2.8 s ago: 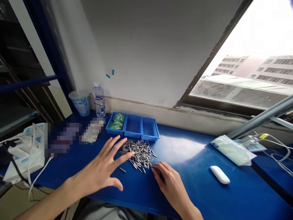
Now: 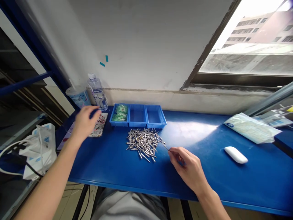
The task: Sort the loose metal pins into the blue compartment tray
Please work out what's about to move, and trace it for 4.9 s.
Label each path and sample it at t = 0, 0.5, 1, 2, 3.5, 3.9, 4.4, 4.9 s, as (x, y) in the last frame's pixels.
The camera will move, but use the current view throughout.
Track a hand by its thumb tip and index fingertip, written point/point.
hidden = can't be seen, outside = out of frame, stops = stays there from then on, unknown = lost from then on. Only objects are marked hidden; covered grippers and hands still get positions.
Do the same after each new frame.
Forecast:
small silver metal pin: (166, 148) (166, 151) (165, 148) (138, 132) (139, 132) (139, 132) (142, 131) (149, 125)
left hand: (102, 113)/(100, 109) (108, 117)/(106, 112) (105, 113)/(103, 111) (137, 131)/(138, 131) (138, 133)/(138, 135) (138, 135)/(139, 136) (138, 133)/(138, 135) (139, 140)/(141, 139)
right hand: (170, 152)/(168, 154) (169, 153)/(168, 154) (168, 149)/(167, 152) (139, 133)/(138, 135) (143, 132)/(140, 135) (143, 133)/(141, 137) (148, 130)/(145, 136) (149, 127)/(148, 129)

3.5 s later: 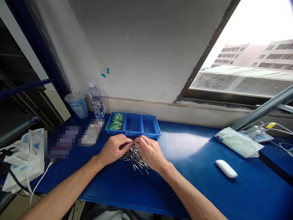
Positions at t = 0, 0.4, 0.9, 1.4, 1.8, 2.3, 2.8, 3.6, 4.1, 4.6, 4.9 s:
small silver metal pin: (134, 142) (133, 142) (137, 141) (144, 136) (144, 133) (145, 128) (145, 128) (145, 128) (145, 128) hidden hidden
left hand: (133, 143)/(133, 145) (133, 144)/(134, 146) (133, 143)/(133, 144) (133, 150)/(135, 149) (132, 147)/(134, 148) (132, 142)/(135, 140) (133, 145)/(134, 147) (130, 140)/(130, 144) (135, 149)/(134, 146) (134, 146)/(134, 147) (133, 143)/(134, 142)
right hand: (138, 142)/(135, 145) (138, 142)/(135, 147) (143, 140)/(139, 145) (144, 137)/(143, 139) (138, 151)/(140, 153) (142, 141)/(135, 144) (137, 143)/(133, 145) (147, 139)/(140, 143) (144, 138)/(142, 142) (135, 146)/(134, 147) (138, 144)/(135, 145)

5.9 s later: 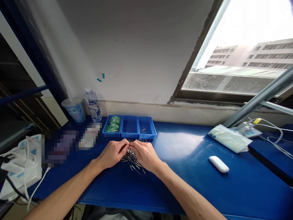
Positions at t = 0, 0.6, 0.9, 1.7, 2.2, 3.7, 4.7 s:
small silver metal pin: (129, 144) (130, 143) (138, 139) hidden hidden hidden hidden
right hand: (131, 145)/(130, 149) (135, 142)/(130, 144) (142, 139)/(137, 141) (135, 148)/(134, 147) (137, 146)/(140, 154) (134, 145)/(133, 150) (134, 145)/(134, 149)

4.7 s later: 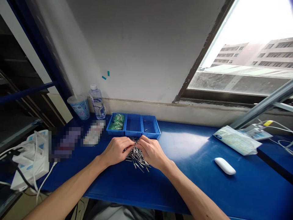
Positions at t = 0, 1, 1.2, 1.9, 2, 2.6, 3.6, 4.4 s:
right hand: (138, 143)/(137, 148) (143, 139)/(141, 142) (138, 146)/(136, 149) (137, 147)/(137, 151) (137, 147)/(137, 151) (138, 146)/(136, 149) (134, 145)/(134, 145) (138, 144)/(135, 147)

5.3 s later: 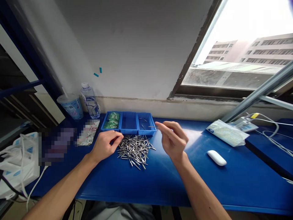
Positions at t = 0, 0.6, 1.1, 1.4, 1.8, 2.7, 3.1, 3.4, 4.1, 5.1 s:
left hand: (122, 136)/(122, 139) (129, 145)/(131, 146) (129, 144)/(131, 143) (129, 141)/(131, 141) (129, 144)/(130, 148) (128, 142)/(129, 144) (127, 141)/(128, 144) (129, 141)/(131, 144) (128, 140)/(128, 143) (127, 141)/(129, 143)
right hand: (164, 128)/(155, 124) (143, 147)/(143, 148) (141, 142)/(140, 144) (136, 140)/(134, 144) (130, 143)/(132, 147) (133, 141)/(131, 145) (137, 139)/(132, 142) (135, 139)/(132, 144) (137, 139)/(136, 145) (139, 143)/(138, 147)

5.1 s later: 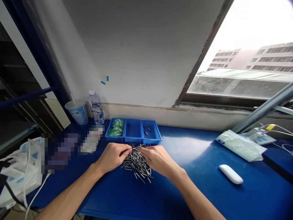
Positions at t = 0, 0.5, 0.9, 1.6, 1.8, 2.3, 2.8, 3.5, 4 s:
small silver metal pin: hidden hidden hidden (134, 151) (134, 151) (137, 149) (136, 151) (148, 141) hidden
left hand: (131, 149)/(133, 152) (132, 150)/(133, 152) (133, 150)/(134, 149) (133, 153)/(135, 157) (133, 153)/(133, 158) (134, 151)/(133, 156) (133, 151)/(134, 156) (128, 145)/(129, 150) (132, 149)/(131, 152)
right hand: (144, 152)/(143, 157) (143, 151)/(142, 155) (142, 146)/(141, 150) (137, 152)/(133, 154) (138, 152)/(134, 155) (143, 150)/(139, 153) (143, 153)/(139, 156) (153, 141)/(148, 145) (144, 146)/(142, 147)

